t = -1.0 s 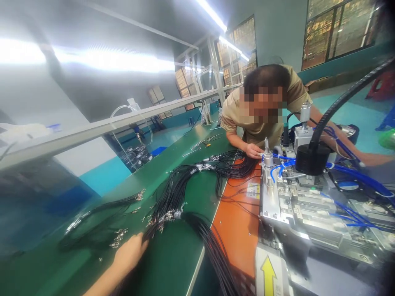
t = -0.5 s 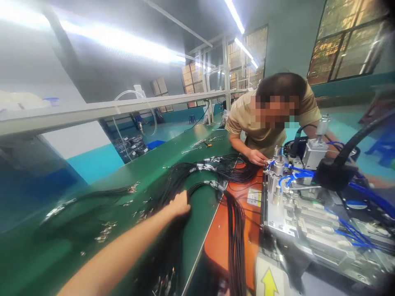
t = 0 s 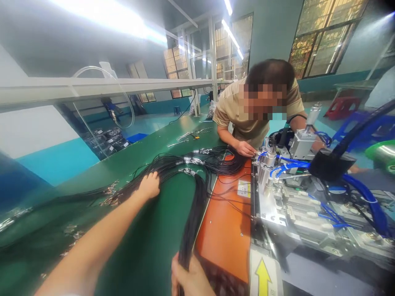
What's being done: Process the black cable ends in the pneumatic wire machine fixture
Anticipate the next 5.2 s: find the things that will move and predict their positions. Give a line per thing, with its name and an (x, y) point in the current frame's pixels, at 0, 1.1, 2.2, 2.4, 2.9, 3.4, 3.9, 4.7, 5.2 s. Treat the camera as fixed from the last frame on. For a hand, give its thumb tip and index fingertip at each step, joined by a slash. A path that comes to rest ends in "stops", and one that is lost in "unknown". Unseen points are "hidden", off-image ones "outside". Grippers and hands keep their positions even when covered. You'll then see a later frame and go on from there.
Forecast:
single black cable: hidden hidden (179, 220) (183, 216) (247, 253) (229, 253) (238, 254) (233, 247) (231, 246)
left hand: (171, 184)/(170, 180) (194, 229)/(188, 228) (191, 209)/(181, 217) (187, 212)/(178, 218) (180, 196)/(173, 196) (256, 283)/(257, 283) (249, 261)/(248, 263) (280, 253)/(280, 253) (279, 254)/(280, 255)
right hand: (168, 250)/(172, 264) (187, 253)/(188, 266) (183, 215)/(184, 212) (193, 205)/(193, 207) (246, 260)/(240, 259) outside (292, 265)/(292, 275) (285, 250)/(285, 258) (284, 253)/(285, 264)

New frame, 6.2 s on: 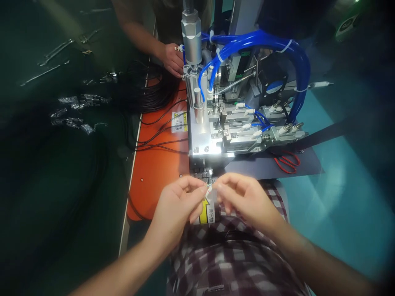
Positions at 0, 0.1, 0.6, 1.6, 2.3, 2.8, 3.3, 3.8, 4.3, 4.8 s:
single black cable: (147, 220) (147, 219) (146, 220) (148, 221) (149, 221) (150, 219) (151, 220) (151, 215) (149, 208) (149, 206)
left hand: (209, 186)/(207, 194) (209, 187)/(208, 195) (210, 190)/(208, 195) (210, 190)/(206, 198) (211, 190)/(205, 198) (210, 187)/(206, 198) (212, 185)/(206, 196) (212, 184)/(215, 185) (202, 176)/(211, 174) (201, 175)/(210, 172)
right hand: (212, 186)/(215, 195) (215, 182)/(217, 190) (210, 191)/(213, 192) (213, 189)/(217, 196) (211, 186)/(216, 192) (212, 187)/(216, 192) (213, 182)/(214, 187) (217, 175)/(222, 184) (213, 166)/(218, 176) (213, 166)/(217, 175)

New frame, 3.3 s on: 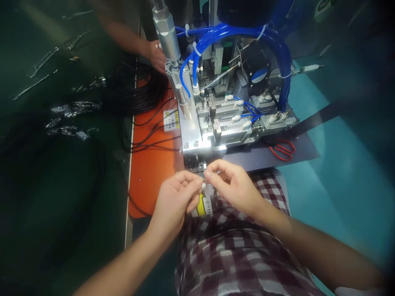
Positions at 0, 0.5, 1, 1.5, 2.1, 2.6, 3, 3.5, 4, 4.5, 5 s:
single black cable: (147, 215) (147, 211) (146, 205) stops
left hand: (204, 179)/(199, 189) (204, 177)/(208, 178) (195, 171)/(204, 168) stops
right hand: (205, 175)/(207, 180) (209, 169)/(215, 177) (206, 160)/(211, 170) (206, 161)/(210, 169) (209, 165)/(211, 171) stops

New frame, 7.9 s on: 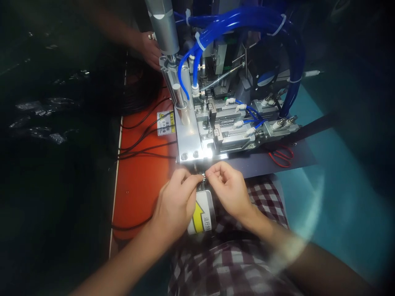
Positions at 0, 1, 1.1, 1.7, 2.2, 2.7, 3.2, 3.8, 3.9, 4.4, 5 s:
single black cable: (132, 228) (132, 228) (131, 229) (129, 229) (129, 231) (127, 234) (128, 236) (135, 213) (126, 228) (131, 222) (132, 223)
left hand: (192, 184)/(203, 179) (186, 184)/(198, 179) (186, 184)/(199, 179) (186, 185)/(199, 178) (186, 185)/(199, 179) (186, 185)/(199, 179) (185, 188)/(196, 180) (169, 191)/(180, 184) (178, 192)/(192, 182) (185, 188)/(198, 180) (185, 188)/(199, 180)

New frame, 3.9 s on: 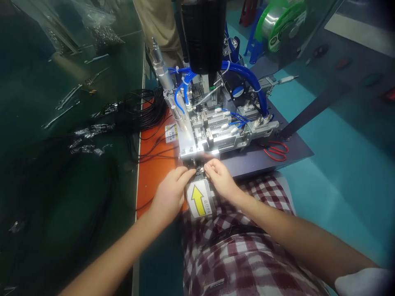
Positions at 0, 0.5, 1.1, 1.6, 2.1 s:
single black cable: (147, 204) (150, 200) (150, 201) (163, 187) (168, 182)
left hand: (182, 181)/(193, 174) (187, 178)/(198, 172) (187, 178)/(198, 173) (165, 187)/(169, 180) (157, 195)/(170, 182)

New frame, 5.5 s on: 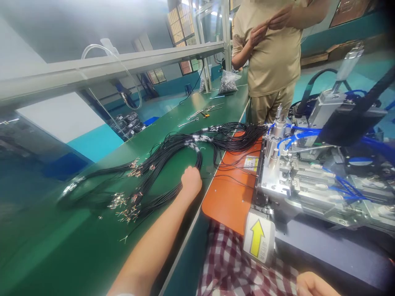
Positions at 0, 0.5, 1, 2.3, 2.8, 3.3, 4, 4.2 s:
single black cable: hidden hidden (212, 192) (217, 210) (207, 205) (207, 203) (209, 208) (208, 209)
left hand: (202, 175)/(198, 170) (196, 201)/(194, 201) (215, 188)/(218, 191) (186, 192)/(185, 190) (225, 169)/(222, 167) (230, 168)/(224, 171) (231, 173)/(224, 176) (241, 157)/(234, 157)

